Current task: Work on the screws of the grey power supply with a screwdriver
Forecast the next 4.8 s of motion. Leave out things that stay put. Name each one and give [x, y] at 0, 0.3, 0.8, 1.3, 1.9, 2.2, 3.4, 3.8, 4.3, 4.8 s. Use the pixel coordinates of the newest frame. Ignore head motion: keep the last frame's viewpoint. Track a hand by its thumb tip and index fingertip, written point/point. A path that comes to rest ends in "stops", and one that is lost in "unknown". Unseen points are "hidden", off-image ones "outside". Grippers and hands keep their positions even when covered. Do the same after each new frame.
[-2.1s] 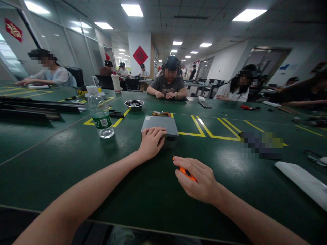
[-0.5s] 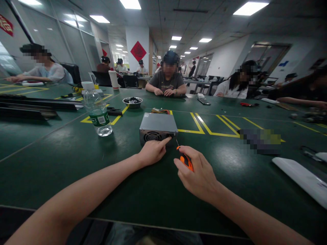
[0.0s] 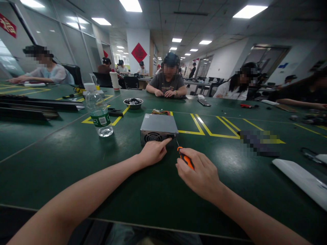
left hand: [164, 148]/[171, 139] [164, 148]/[171, 139] [164, 148]/[171, 139] [164, 148]/[171, 139] [164, 148]/[171, 139] [164, 148]/[171, 139] [164, 148]/[171, 139] [164, 148]/[171, 139] [161, 138]/[166, 127] [160, 138]/[165, 128]
right hand: [181, 165]/[176, 161] [181, 166]/[173, 162] [183, 166]/[176, 160] [182, 168]/[172, 163] [183, 166]/[173, 160] [182, 167]/[178, 161] [182, 166]/[178, 161] [179, 171]/[178, 164] [178, 170]/[175, 167] [181, 171]/[173, 167]

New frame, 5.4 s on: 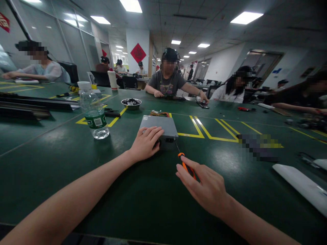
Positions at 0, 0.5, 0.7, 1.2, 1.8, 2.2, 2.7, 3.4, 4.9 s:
orange and black screwdriver: [184, 161] [182, 161] [185, 161] [178, 164] [179, 165] [181, 164] [184, 164] [176, 168] [186, 168]
left hand: [159, 142]/[164, 132] [158, 143]/[165, 132] [159, 143]/[164, 131] [159, 143]/[164, 131] [159, 143]/[166, 131] [159, 143]/[166, 131] [161, 146]/[170, 138] [161, 149]/[171, 142] [159, 149]/[170, 142]
right hand: [184, 175]/[176, 168] [182, 181]/[174, 175] [184, 175]/[180, 172] [180, 181]/[174, 175] [181, 180]/[173, 172] [180, 183]/[175, 168] [181, 174]/[184, 174] [174, 185]/[172, 176] [184, 161]/[181, 165]

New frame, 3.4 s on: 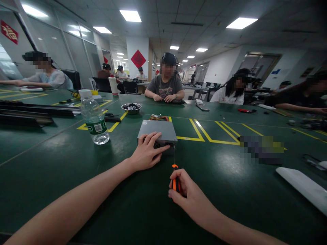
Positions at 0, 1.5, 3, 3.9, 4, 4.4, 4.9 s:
orange and black screwdriver: [175, 174] [185, 173] [184, 175] [174, 172] [174, 172] [173, 171] [175, 167]
left hand: [161, 153]/[170, 146] [158, 154]/[169, 147] [164, 156]/[174, 147] [157, 152]/[162, 151] [157, 152]/[162, 151] [158, 154]/[162, 153] [161, 157]/[171, 149]
right hand: [173, 191]/[171, 181] [183, 166]/[180, 169] [182, 167]/[178, 173] [173, 166]/[170, 171] [172, 166]/[170, 170] [171, 182]/[172, 170] [175, 172]/[174, 162]

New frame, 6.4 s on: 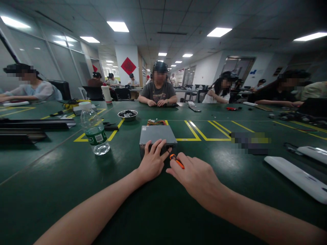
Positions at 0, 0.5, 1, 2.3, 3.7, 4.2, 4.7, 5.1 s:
orange and black screwdriver: [175, 159] [179, 157] [175, 161] [177, 165] [176, 166] [177, 165] [178, 165] [180, 163]
right hand: [174, 167]/[173, 166] [177, 166]/[175, 158] [178, 168]/[171, 167] [175, 174]/[167, 171] [176, 177]/[167, 172] [181, 180]/[170, 171] [180, 175]/[173, 166] [179, 175]/[178, 168]

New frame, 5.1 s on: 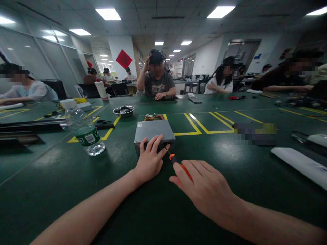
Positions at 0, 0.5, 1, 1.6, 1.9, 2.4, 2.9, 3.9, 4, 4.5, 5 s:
orange and black screwdriver: [176, 163] [176, 164] [179, 168] [173, 172] [175, 172] [177, 171] [178, 170] stops
right hand: [175, 177]/[174, 169] [177, 180]/[177, 167] [180, 170]/[176, 169] [172, 166]/[169, 171] [171, 166]/[169, 170] [174, 165]/[172, 169] [177, 163]/[172, 167] [178, 165]/[177, 167] stops

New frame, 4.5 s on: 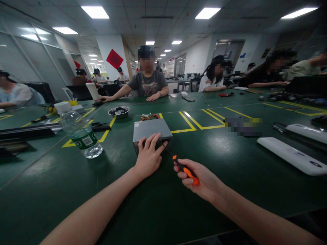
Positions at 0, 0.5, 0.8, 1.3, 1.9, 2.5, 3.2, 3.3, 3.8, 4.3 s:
orange and black screwdriver: [180, 164] [179, 163] [180, 163] [179, 162] [180, 161] [186, 157] [193, 146] stops
left hand: [159, 155]/[167, 143] [159, 155]/[167, 143] [159, 155]/[167, 143] [159, 155]/[167, 143] [159, 154]/[167, 143] [161, 151]/[167, 143] [162, 147]/[166, 142] [162, 146]/[166, 142] [164, 143]/[167, 143] [165, 144]/[167, 143]
right hand: [179, 161]/[177, 163] [178, 160]/[177, 162] [179, 160]/[178, 162] [176, 159]/[177, 162] [178, 162]/[178, 160] [184, 160]/[183, 157] [190, 146]/[191, 146] stops

